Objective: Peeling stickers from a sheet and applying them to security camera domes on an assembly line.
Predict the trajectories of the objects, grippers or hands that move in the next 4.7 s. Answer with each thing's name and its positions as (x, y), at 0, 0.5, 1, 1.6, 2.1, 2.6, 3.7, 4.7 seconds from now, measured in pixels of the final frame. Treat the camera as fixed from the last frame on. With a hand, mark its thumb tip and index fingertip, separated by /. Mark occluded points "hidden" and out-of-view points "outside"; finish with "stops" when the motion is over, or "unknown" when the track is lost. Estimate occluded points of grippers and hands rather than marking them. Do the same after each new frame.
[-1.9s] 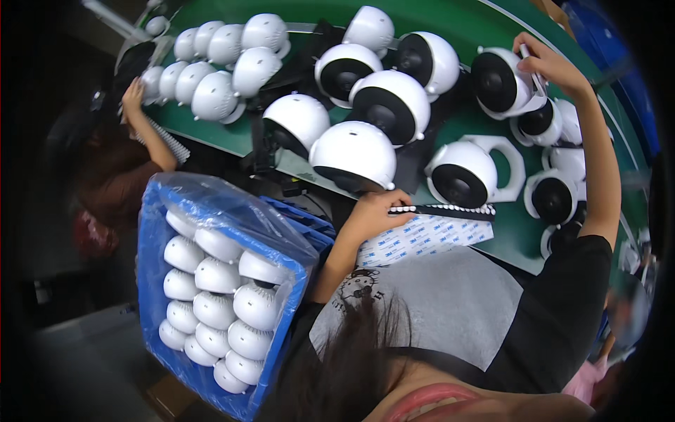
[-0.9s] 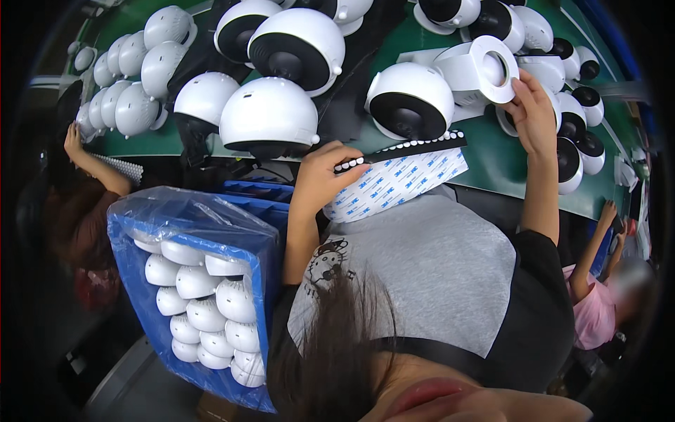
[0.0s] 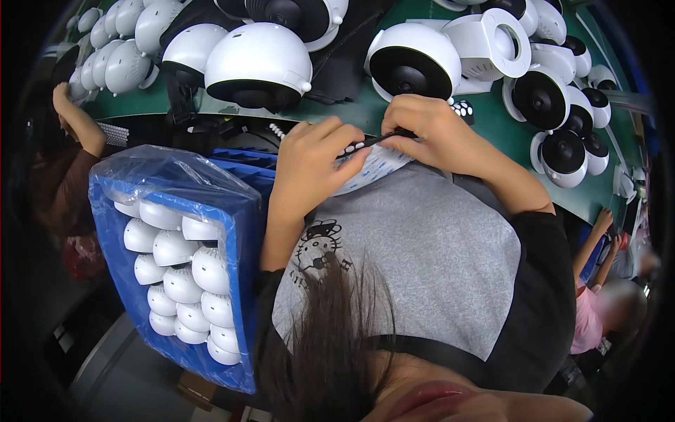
sticker sheet with blue-printed backing: (376, 162) (380, 163) (380, 169) (388, 159) (385, 165) (386, 168) (409, 151) (407, 147)
left hand: (361, 153)/(353, 141) (369, 150)/(356, 145) (374, 148)/(365, 136) (376, 146)/(361, 130) (373, 145)/(359, 134) (382, 143)/(369, 133) (371, 135)/(364, 130) (364, 134)/(358, 129)
right hand: (393, 146)/(394, 130) (399, 144)/(404, 131) (396, 143)/(396, 133) (404, 133)/(405, 122) (399, 132)/(399, 122) (402, 135)/(406, 123) (532, 46)/(525, 41) (524, 36)/(518, 31)

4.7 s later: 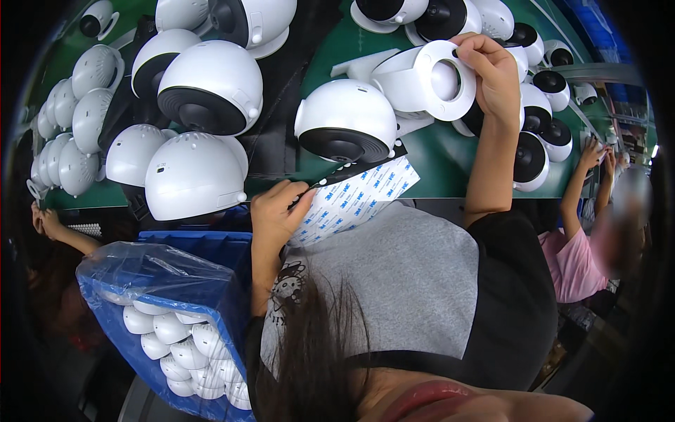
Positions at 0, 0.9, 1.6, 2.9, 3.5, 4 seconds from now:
sticker sheet with blue-printed backing: (353, 196) (345, 195) (350, 191) (339, 202) (339, 196) (338, 194)
left hand: (309, 193)/(302, 190) (319, 186)/(313, 180) (300, 194)/(293, 192) stops
right hand: (461, 49)/(455, 44) (472, 59)/(478, 40) (425, 387)/outside (397, 169)/(404, 162) (464, 94)/(459, 85) (462, 96)/(461, 91)

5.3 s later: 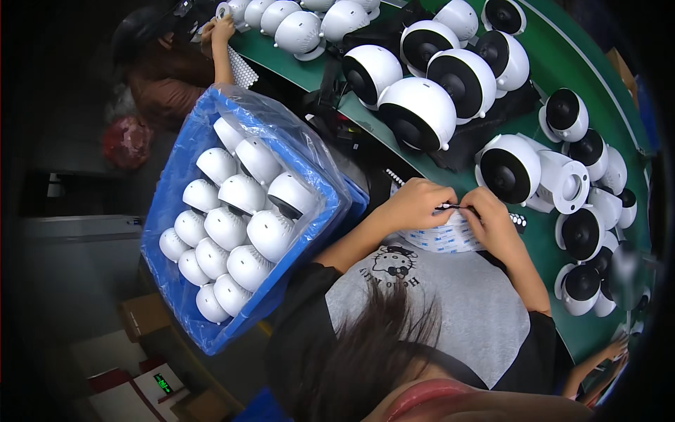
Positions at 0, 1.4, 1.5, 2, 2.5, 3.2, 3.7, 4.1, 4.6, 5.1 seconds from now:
sticker sheet with blue-printed backing: (448, 230) (465, 224) (465, 223) (466, 222) (463, 223) (462, 221) (463, 222) (461, 222) (459, 222) (444, 232)
left hand: (452, 211)/(448, 203) (439, 199)/(434, 194) (439, 199)/(434, 194) (440, 198)/(435, 193) (441, 198)/(436, 192) (444, 200)/(439, 194) (446, 198)/(440, 193) (447, 198)/(442, 193) (444, 200)/(440, 194) (451, 207)/(446, 200)
right hand: (466, 213)/(468, 205) (578, 175)/(577, 175) (575, 175)/(574, 175) (573, 176)/(573, 177) (572, 179)/(575, 181) (568, 185)/(574, 182) (555, 188)/(574, 175) (565, 189)/(581, 171) (571, 189)/(573, 168) (462, 213)/(463, 201)

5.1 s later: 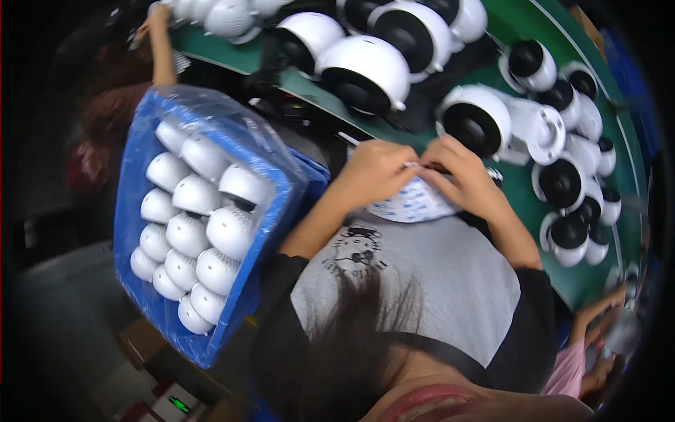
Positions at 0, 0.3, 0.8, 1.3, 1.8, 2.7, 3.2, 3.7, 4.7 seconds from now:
sticker sheet with blue-printed backing: (413, 198) (417, 195) (427, 190) (427, 190) (428, 188) (426, 184) (430, 185) (432, 185) (413, 176)
white and black dome camera: (536, 130) (536, 130) (536, 130) (536, 130) (536, 130) (536, 138) (539, 131) (537, 86) outside
left hand: (417, 171)/(410, 165) (416, 172)/(413, 164) (386, 164)/(384, 162) (384, 165)/(383, 162) (384, 165)/(383, 160) (399, 168)/(395, 155) (406, 171)/(401, 162) (396, 164)/(392, 163) (386, 164)/(384, 150)
right hand: (430, 176)/(429, 162) (431, 176)/(436, 167) (539, 159)/(540, 159) (534, 155)/(532, 156) (531, 162)/(532, 159) (545, 134)/(544, 137) (559, 158)/(553, 166) outside (522, 67)/(514, 69)

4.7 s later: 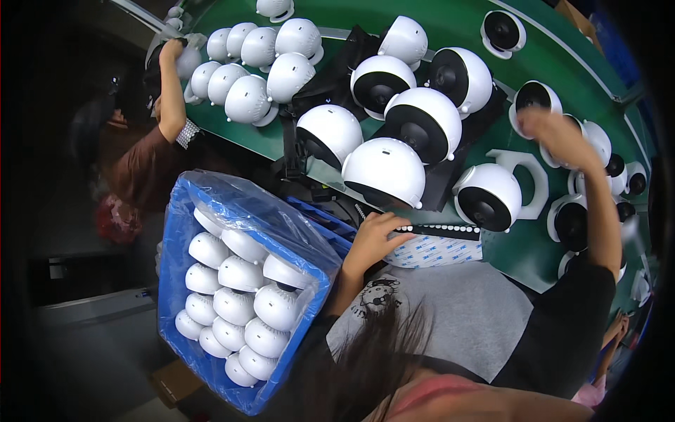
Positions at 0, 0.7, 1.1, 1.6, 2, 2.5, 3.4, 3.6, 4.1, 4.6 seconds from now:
sticker sheet with blue-printed backing: (435, 246) (435, 245) (436, 245) (436, 243) (443, 249) (452, 255) (449, 258) (454, 263) (463, 259) (461, 254)
white and black dome camera: (535, 104) (535, 104) (538, 109) (532, 85) (582, 138) (551, 185) (540, 167) stops
left hand: (409, 238)/(407, 224) (415, 242)/(415, 226) (417, 242)/(414, 228) (419, 240)/(413, 227) (422, 249)/(420, 234) (430, 246)/(426, 235) (432, 245)/(430, 232) (426, 245)/(424, 231) (444, 245)/(443, 234) (450, 245)/(442, 237)
right hand: (528, 124)/(521, 123) (500, 138)/(513, 117) (509, 140)/(516, 115) (523, 112)/(524, 104) (611, 130)/(599, 132) (578, 171)/(571, 178) (496, 254)/(493, 225) (479, 259)/(487, 228) (456, 247)/(464, 238) (467, 242)/(467, 234)

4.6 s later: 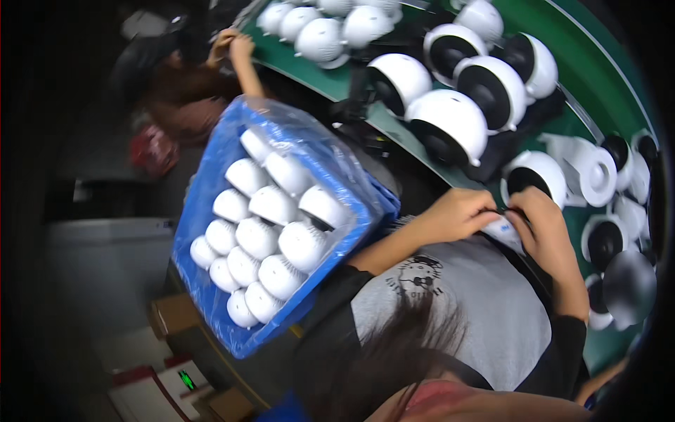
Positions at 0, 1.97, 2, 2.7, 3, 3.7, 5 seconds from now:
sticker sheet with blue-printed backing: (504, 230) (479, 217) (479, 217) (481, 218) (484, 218) (490, 217) (496, 242)
white and black dome camera: hidden (537, 35) (537, 35) (537, 35) (537, 35) (584, 68) (580, 114)
left hand: (494, 220)/(489, 210) (468, 192)/(468, 186) (468, 192)/(469, 186) (470, 194)/(471, 188) (480, 196)/(480, 188) (483, 201)/(484, 186) (496, 226)/(494, 215)
right hand: (514, 217)/(516, 208) (615, 178)/(614, 175) (615, 179)/(614, 176) (611, 184)/(615, 184) (617, 182)/(623, 162) (590, 49)/(589, 53) (514, 230)/(509, 213)

